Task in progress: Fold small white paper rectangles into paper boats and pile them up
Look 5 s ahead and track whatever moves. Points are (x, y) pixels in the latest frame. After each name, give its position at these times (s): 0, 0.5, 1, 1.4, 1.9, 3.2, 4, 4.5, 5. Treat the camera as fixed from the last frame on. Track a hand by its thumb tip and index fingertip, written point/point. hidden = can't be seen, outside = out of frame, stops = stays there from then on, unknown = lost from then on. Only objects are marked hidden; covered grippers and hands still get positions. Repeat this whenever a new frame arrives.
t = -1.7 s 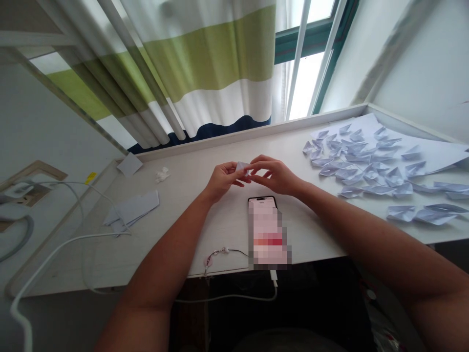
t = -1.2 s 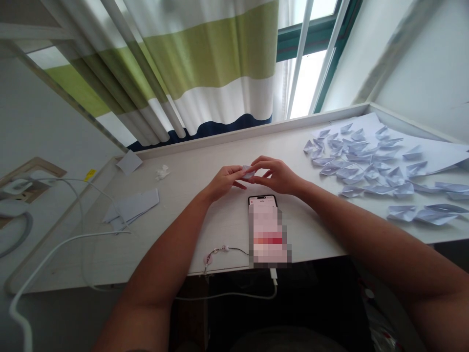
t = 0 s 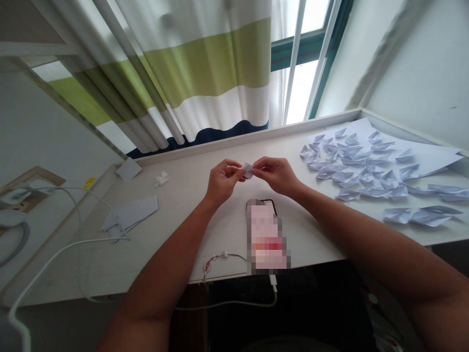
small white paper boat: (248, 171) (250, 171) (250, 170) (249, 170) (249, 176) (249, 180) (251, 179) stops
left hand: (251, 170)/(242, 170) (253, 172)/(248, 171) (253, 168)/(248, 172) (251, 172)/(245, 167) (248, 175)/(248, 173) (253, 178)/(249, 180) (254, 180)/(250, 181) (256, 177)/(250, 181) (260, 180)/(254, 184)

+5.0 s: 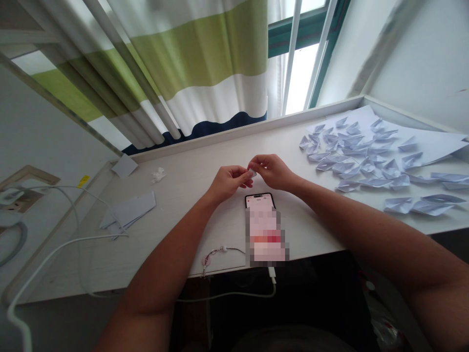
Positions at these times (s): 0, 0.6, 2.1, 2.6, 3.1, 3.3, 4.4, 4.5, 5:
small white paper boat: (251, 172) (245, 163) (249, 170) (248, 169) (244, 170) (243, 167) (246, 166) (245, 164) (247, 169)
left hand: (257, 173)/(251, 177) (248, 161)/(245, 167) (246, 172)/(247, 169) (253, 176)/(251, 167) (247, 168)/(249, 164) (246, 165)/(244, 161) (248, 160)/(244, 164) (247, 160)/(243, 163) (251, 165)/(248, 163)
right hand: (249, 165)/(249, 173) (242, 167)/(248, 171) (248, 169)/(250, 178) (241, 171)/(250, 175) (246, 171)/(245, 171) (245, 169)/(244, 169) (244, 162)/(246, 167) stops

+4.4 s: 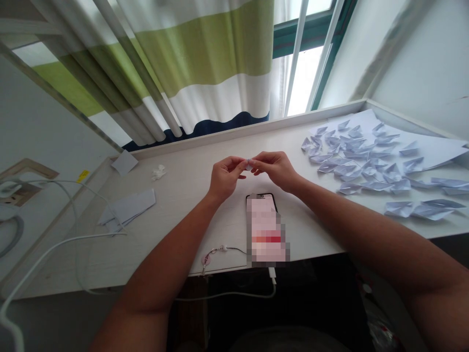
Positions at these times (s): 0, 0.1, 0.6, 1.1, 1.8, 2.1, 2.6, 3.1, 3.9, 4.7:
left hand: (251, 160)/(247, 163) (250, 159)/(246, 162) (253, 165)/(250, 163) (246, 159)/(240, 164) (249, 169)/(249, 165) (250, 171)/(251, 165) (252, 169)/(249, 169) stops
right hand: (247, 161)/(248, 166) (248, 161)/(249, 165) (247, 162)/(249, 166) (253, 152)/(255, 157) (248, 168)/(253, 164) (247, 170)/(249, 166) (246, 170)/(251, 169) (247, 167)/(251, 167) (250, 162)/(250, 167) (248, 161)/(249, 161)

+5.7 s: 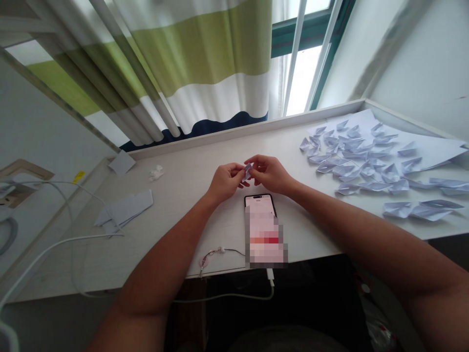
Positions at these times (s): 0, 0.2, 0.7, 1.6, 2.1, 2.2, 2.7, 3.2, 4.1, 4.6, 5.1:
small white paper boat: (248, 172) (247, 173) (188, 179) hidden hidden hidden hidden hidden (395, 194) hidden hidden
left hand: (253, 169)/(250, 172) (252, 171)/(249, 175) (197, 179)/(195, 179) (156, 187)/(159, 189) (346, 184)/(360, 181) (356, 186)/(364, 180) (197, 171)/(201, 173) (112, 234)/(117, 227) (362, 193)/(357, 196) (242, 163)/(245, 166) (115, 232)/(115, 218)
right hand: (245, 170)/(243, 167) (245, 172)/(243, 167) (198, 176)/(196, 173) (203, 189)/(204, 192) (398, 201)/(385, 197) (397, 199)/(384, 197) (223, 184)/(219, 188) (132, 223)/(137, 221) (369, 188)/(366, 191) (235, 155)/(236, 161) (143, 214)/(142, 215)

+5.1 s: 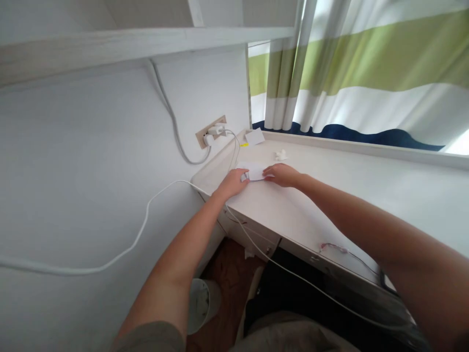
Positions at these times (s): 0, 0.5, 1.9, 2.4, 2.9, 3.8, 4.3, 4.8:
white paper rectangle: (255, 173) (270, 161) (407, 192) (398, 203) (416, 193) (413, 196) (411, 191) (414, 193)
left hand: (248, 181)/(248, 172) (260, 160)/(253, 154) (434, 193)/(407, 187) (430, 199)/(416, 189) (446, 195)/(422, 196) (449, 197)/(416, 199) (451, 196)/(417, 198) (445, 196)/(421, 188)
right hand: (266, 179)/(262, 180) (277, 154)/(276, 159) (444, 196)/(447, 194) (440, 197)/(426, 189) (462, 193)/(448, 195) outside/(440, 210) (455, 194)/(443, 228) (466, 199)/(444, 192)

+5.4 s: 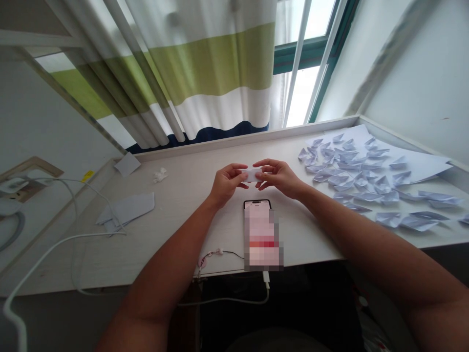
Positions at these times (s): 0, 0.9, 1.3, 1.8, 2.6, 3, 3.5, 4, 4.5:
left hand: (251, 175)/(248, 169) (253, 170)/(249, 181) (259, 175)/(252, 185) (258, 177)/(250, 177) (252, 171)/(242, 172) (250, 171)/(242, 168) (251, 172)/(241, 171) (258, 183)/(251, 175) (261, 185)/(253, 177)
right hand: (254, 176)/(252, 169) (248, 178)/(260, 190) (255, 168)/(262, 186) (253, 170)/(260, 182) (252, 175)/(250, 175) (251, 180)/(248, 171) (251, 183)/(246, 180) (251, 175)/(252, 170) (251, 178)/(253, 177)

